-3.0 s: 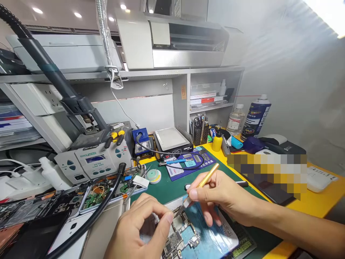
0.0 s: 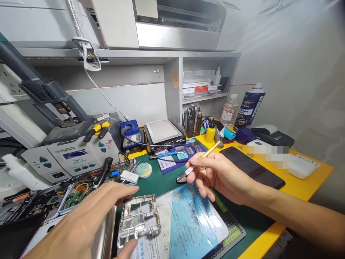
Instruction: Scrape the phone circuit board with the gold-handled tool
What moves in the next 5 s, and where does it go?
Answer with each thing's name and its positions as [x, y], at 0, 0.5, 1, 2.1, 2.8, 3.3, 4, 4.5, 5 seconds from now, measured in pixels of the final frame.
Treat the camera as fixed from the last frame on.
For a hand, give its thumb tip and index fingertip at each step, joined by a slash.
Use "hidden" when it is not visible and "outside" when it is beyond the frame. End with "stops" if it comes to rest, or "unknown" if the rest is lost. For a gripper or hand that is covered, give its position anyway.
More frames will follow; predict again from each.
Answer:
gold-handled scraper knife: [201, 160] [199, 164] [196, 179] [187, 185] [183, 185] [183, 187] [180, 183] [172, 187] [172, 185]
phone circuit board: hidden [171, 233] [168, 225] [169, 228] [168, 232] [167, 235] stops
right hand: [190, 160]/[188, 169] [187, 169]/[185, 177] [183, 195]/[186, 195] [177, 214]/[175, 208] [175, 213]/[174, 209] [175, 217]/[174, 210] [169, 213]/[171, 212] [159, 219]/[167, 212] [157, 210]/[169, 208]

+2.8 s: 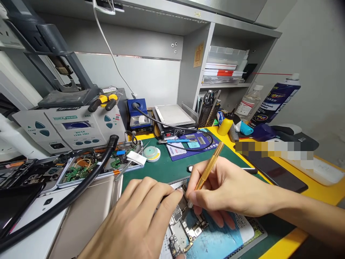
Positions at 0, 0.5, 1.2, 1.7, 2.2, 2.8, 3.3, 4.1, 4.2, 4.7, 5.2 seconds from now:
gold-handled scraper knife: [205, 175] [204, 178] [201, 173] [195, 176] [195, 173] [195, 175] [197, 175] [203, 179] stops
right hand: [195, 205]/[193, 200] [194, 209]/[193, 201] [187, 204]/[190, 203] [180, 211]/[187, 204] [179, 201]/[188, 199] [178, 207]/[189, 202] [179, 212]/[189, 204] [187, 215]/[188, 211] [186, 216]/[188, 210] [183, 213]/[194, 211] [185, 213]/[194, 212]

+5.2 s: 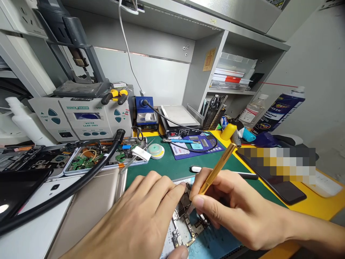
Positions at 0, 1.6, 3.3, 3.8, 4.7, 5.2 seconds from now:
gold-handled scraper knife: [211, 178] [240, 204] [245, 145] [245, 144] [241, 146] [241, 146]
phone circuit board: [187, 222] [183, 220] hidden hidden [184, 190] [193, 222]
right hand: [192, 208]/[199, 208] [204, 228]/[206, 232] [222, 150]/[223, 156] [221, 151]/[223, 158] [219, 149]/[219, 157] [219, 149]/[216, 156]

